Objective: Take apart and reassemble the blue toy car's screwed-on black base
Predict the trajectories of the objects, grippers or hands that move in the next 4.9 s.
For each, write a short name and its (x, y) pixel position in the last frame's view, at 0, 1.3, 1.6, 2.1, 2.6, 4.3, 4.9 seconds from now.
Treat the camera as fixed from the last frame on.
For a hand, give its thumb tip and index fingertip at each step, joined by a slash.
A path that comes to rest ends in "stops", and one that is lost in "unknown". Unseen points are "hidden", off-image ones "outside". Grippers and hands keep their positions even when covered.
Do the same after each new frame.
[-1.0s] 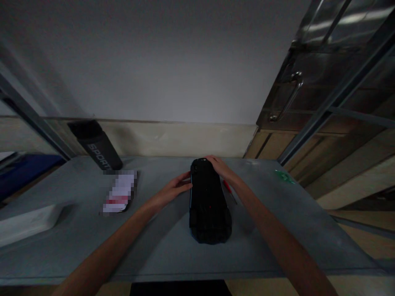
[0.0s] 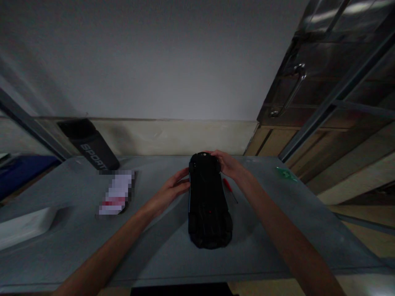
black toy car base: (209, 200) (209, 203) (209, 204) (218, 198) hidden (245, 194) (242, 195)
right hand: (210, 155)/(203, 154) (194, 172)/(188, 161) (187, 204)/(178, 171) (215, 183)/(211, 159) unknown

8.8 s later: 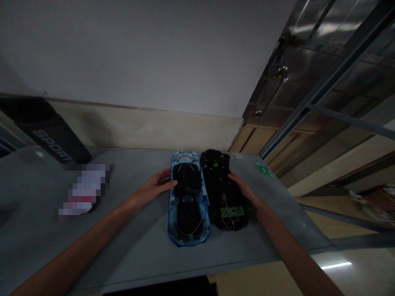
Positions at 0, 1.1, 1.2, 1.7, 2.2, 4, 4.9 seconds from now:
black toy car base: (223, 190) (223, 190) (223, 190) (223, 190) (222, 190) (235, 180) (240, 185)
right hand: (224, 175)/(219, 170) (224, 175)/(220, 171) (224, 175)/(220, 172) (224, 175)/(219, 171) (224, 176)/(218, 171) (242, 165)/(226, 169) (253, 161)/(230, 169)

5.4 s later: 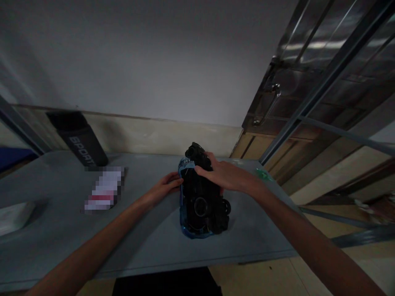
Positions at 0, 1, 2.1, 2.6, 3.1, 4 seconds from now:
black toy car base: (207, 191) (198, 197) (196, 201) stops
right hand: (192, 168)/(202, 156) (202, 174)/(194, 167) (214, 196)/(212, 198) stops

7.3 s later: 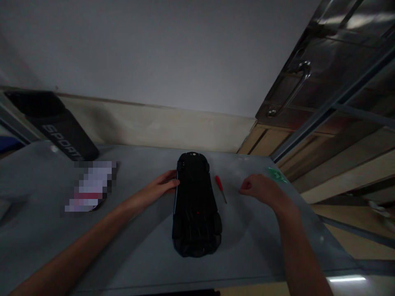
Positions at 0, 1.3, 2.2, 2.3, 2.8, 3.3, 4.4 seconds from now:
right hand: (242, 190)/(243, 193) (216, 195)/(220, 199) (180, 189)/(182, 191) (180, 189)/(182, 192) (179, 188)/(179, 190) stops

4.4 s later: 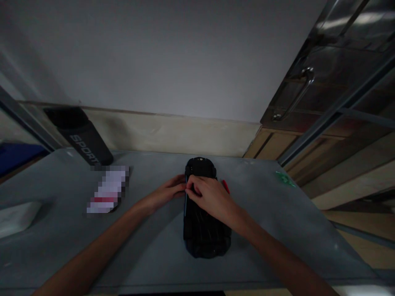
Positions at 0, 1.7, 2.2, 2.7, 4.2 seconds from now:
small red-handled screwdriver: (226, 187) (227, 168) (231, 167) (230, 165) (193, 176)
left hand: (189, 185)/(193, 178) (164, 178)/(168, 173) unknown
right hand: (188, 190)/(188, 193) (228, 166)/(230, 161) (232, 163)/(234, 157) (230, 162)/(234, 157) (189, 180)/(186, 181)

